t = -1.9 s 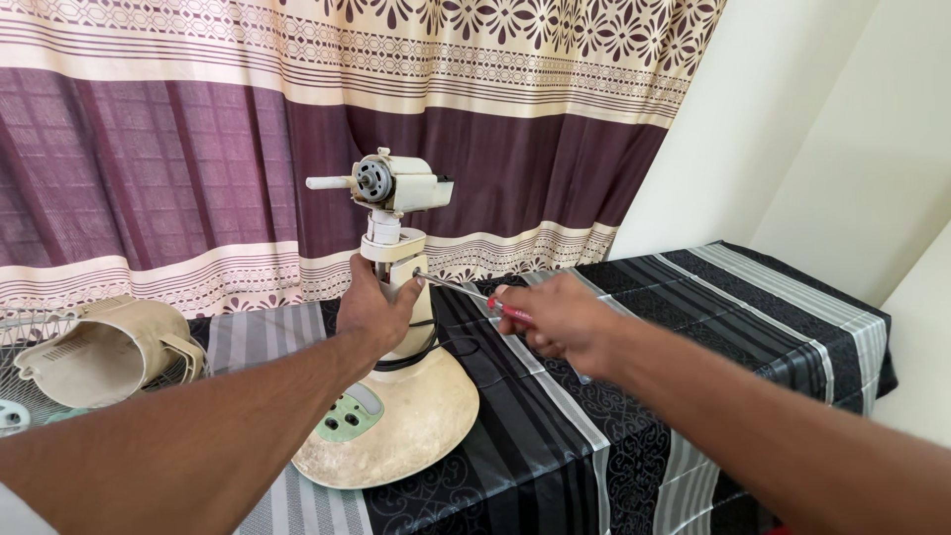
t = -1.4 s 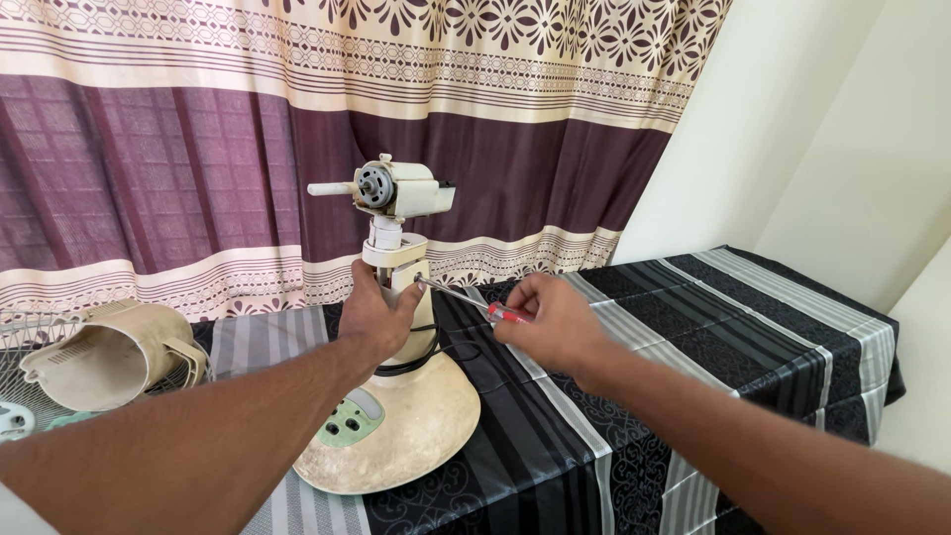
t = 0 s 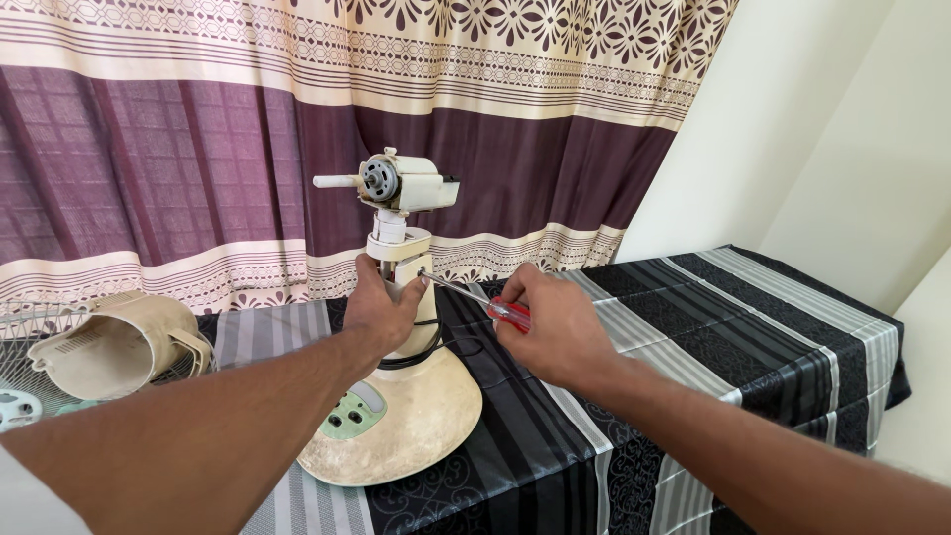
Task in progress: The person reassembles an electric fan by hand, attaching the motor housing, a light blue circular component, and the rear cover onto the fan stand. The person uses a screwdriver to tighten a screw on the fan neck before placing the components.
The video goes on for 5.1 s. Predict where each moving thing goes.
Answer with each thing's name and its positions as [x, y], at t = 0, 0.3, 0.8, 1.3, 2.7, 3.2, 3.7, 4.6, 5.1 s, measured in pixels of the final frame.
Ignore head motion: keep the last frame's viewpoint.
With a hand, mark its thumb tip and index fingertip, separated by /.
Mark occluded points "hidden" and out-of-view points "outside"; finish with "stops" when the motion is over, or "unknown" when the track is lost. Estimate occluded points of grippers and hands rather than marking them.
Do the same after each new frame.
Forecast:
right hand: [501, 323]/[514, 302] [498, 316]/[513, 304] [500, 299]/[491, 330] [503, 321]/[516, 304] [495, 315]/[508, 303] [501, 295]/[496, 331] [497, 329]/[508, 318] [501, 294]/[493, 322] [493, 317]/[511, 307]

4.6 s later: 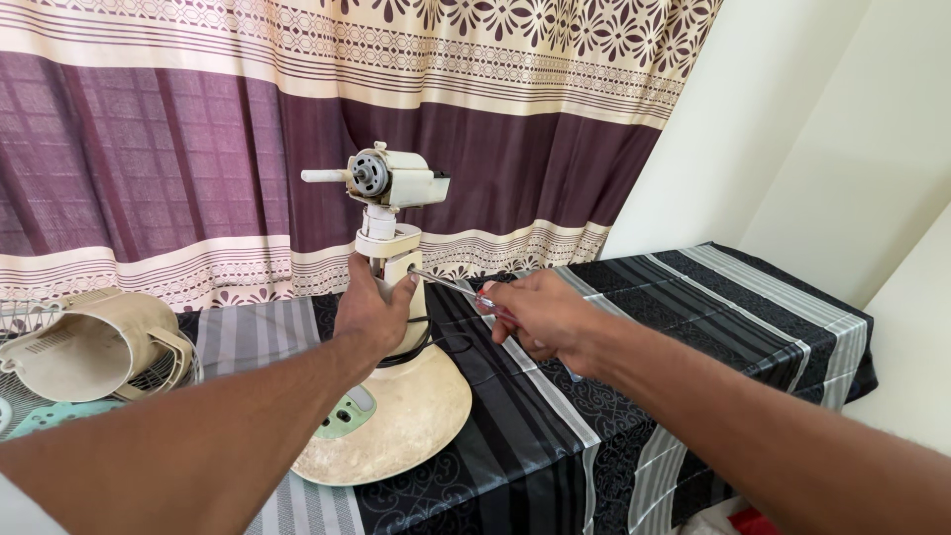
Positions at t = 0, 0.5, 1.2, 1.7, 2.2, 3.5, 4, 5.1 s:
right hand: [491, 289]/[482, 318] [483, 313]/[501, 303] [492, 292]/[479, 326] [478, 314]/[495, 306] [479, 288]/[488, 326] [493, 286]/[499, 323] [494, 317]/[501, 293] [488, 303]/[509, 297]

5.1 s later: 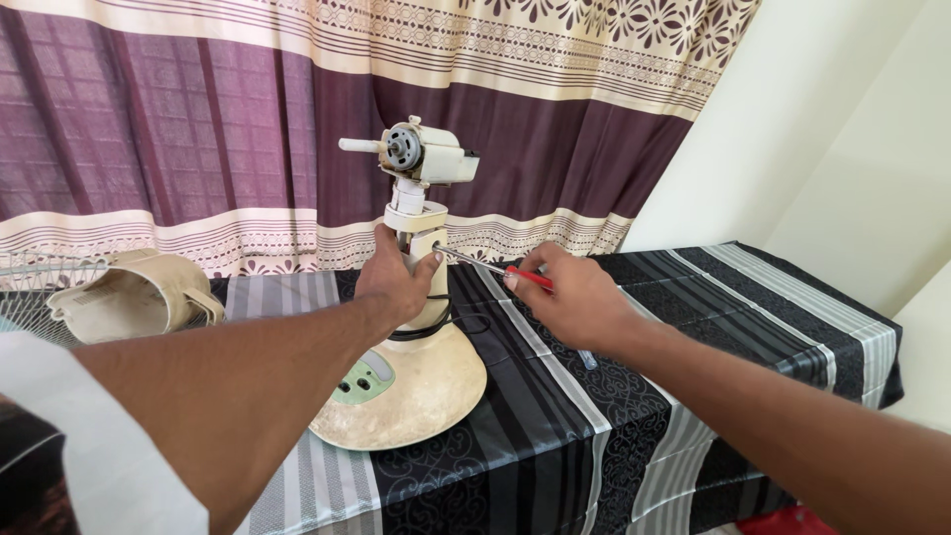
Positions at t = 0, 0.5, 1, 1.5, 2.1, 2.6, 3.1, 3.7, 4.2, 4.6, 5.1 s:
right hand: [513, 279]/[533, 276] [509, 278]/[528, 280] [508, 273]/[524, 282] [513, 282]/[536, 274] [506, 278]/[527, 278] [506, 280]/[529, 293] [506, 281]/[534, 281] [507, 281]/[527, 291] [505, 285]/[531, 279] [505, 285]/[527, 279] [501, 284]/[540, 295]

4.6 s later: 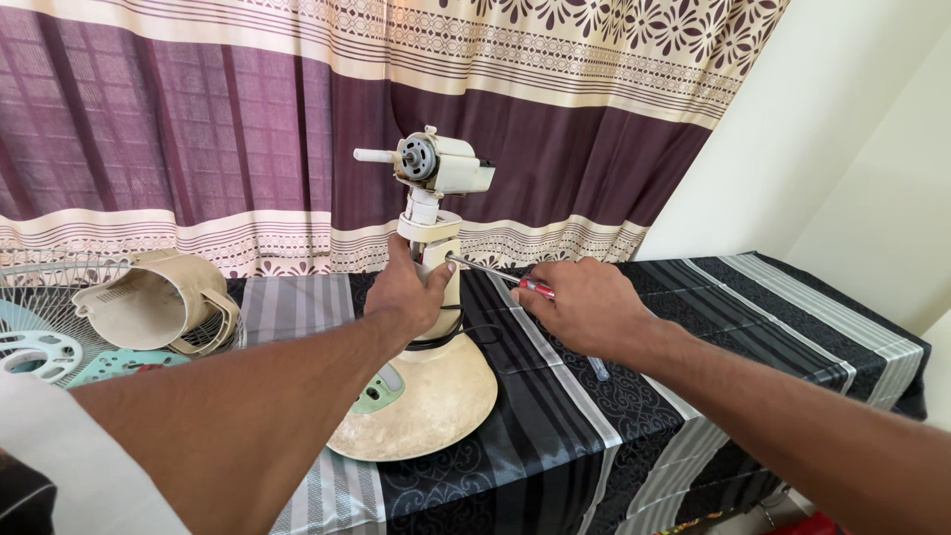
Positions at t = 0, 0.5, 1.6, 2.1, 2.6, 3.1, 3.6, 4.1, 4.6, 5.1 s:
red-handled screwdriver: [525, 282] [523, 284] [515, 285] [520, 285] [526, 290] [527, 285] [542, 289] [558, 318] [604, 327] [661, 328]
green tester screwdriver with clear handle: [597, 367] [597, 367] [597, 367] [597, 367] [597, 367] [597, 367] [597, 367] [604, 363] [611, 359] [618, 354]
left hand: [448, 269]/[410, 242] [450, 268]/[409, 239] [439, 269]/[407, 244] [442, 274]/[410, 244] [449, 276]/[409, 244] [450, 270]/[414, 241] [454, 272]/[414, 247] [464, 277]/[436, 263] [599, 342]/[587, 332] [671, 357]/[650, 340]
right hand: [516, 295]/[538, 289] [513, 294]/[551, 305] [507, 297]/[539, 295] [511, 291]/[540, 300] [519, 297]/[543, 300] [521, 294]/[544, 293] [538, 295]/[559, 304] [550, 306]/[544, 329] [600, 328]/[591, 338] [667, 338]/[661, 342]

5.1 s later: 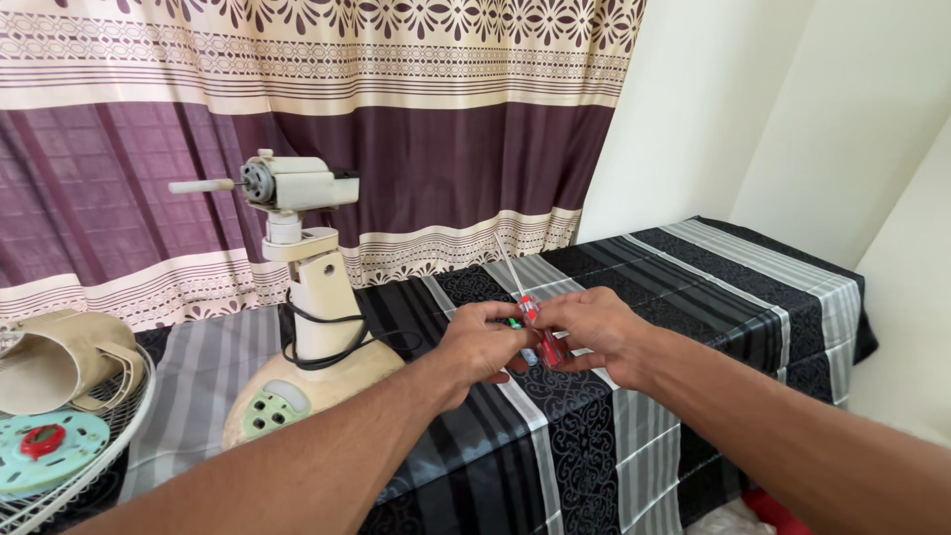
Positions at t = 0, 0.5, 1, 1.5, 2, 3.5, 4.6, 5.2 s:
red-handled screwdriver: [529, 311] [545, 305] [537, 312] [527, 326] [524, 339] [513, 342] stops
green tester screwdriver with clear handle: [523, 342] [524, 321] [519, 317] [517, 318] [529, 339] [525, 333] stops
left hand: [539, 338]/[530, 323] [557, 332]/[548, 312] [542, 335]/[529, 313] [532, 340]/[524, 326] [528, 346]/[518, 337] [525, 343]/[504, 338] [521, 343]/[511, 341] [517, 341]/[498, 343]
right hand: [533, 320]/[533, 324] [562, 318]/[559, 314] [550, 320]/[548, 316] [530, 331]/[533, 328] [538, 339]/[540, 339] [536, 342]/[539, 342] [533, 342]/[533, 340] [530, 340]/[532, 338]

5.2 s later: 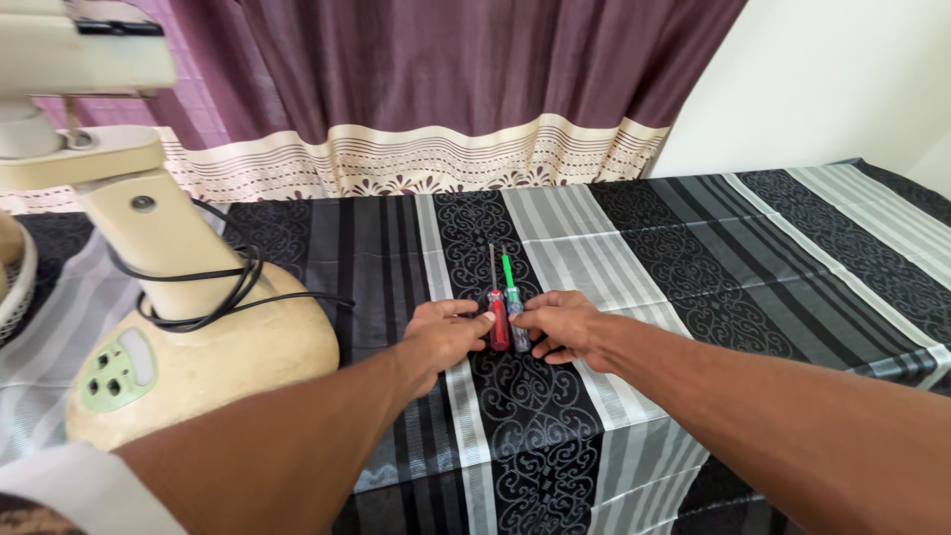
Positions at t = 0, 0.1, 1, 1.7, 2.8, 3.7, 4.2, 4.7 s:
red-handled screwdriver: [496, 305] [495, 303] [500, 328] stops
green tester screwdriver with clear handle: [514, 302] [510, 299] hidden hidden [144, 292] [144, 292] [144, 292] hidden
cream fan stand with motor: [166, 256] [166, 256] [166, 256] [158, 248] [135, 241] [116, 196] [153, 208] [160, 215]
left hand: [491, 318]/[475, 310] [493, 321]/[477, 309] [304, 282]/[312, 275] [180, 238]/[126, 174] [121, 238]/[202, 211] [109, 195]/[152, 144] [152, 207]/[176, 156] [166, 203]/[185, 148]
right hand: [511, 320]/[522, 312] [511, 318]/[523, 311] [380, 240]/[406, 235] [79, 186]/[181, 147] [86, 198]/[209, 176] [111, 161]/[149, 126] [144, 176]/[183, 139] [130, 163]/[169, 131]

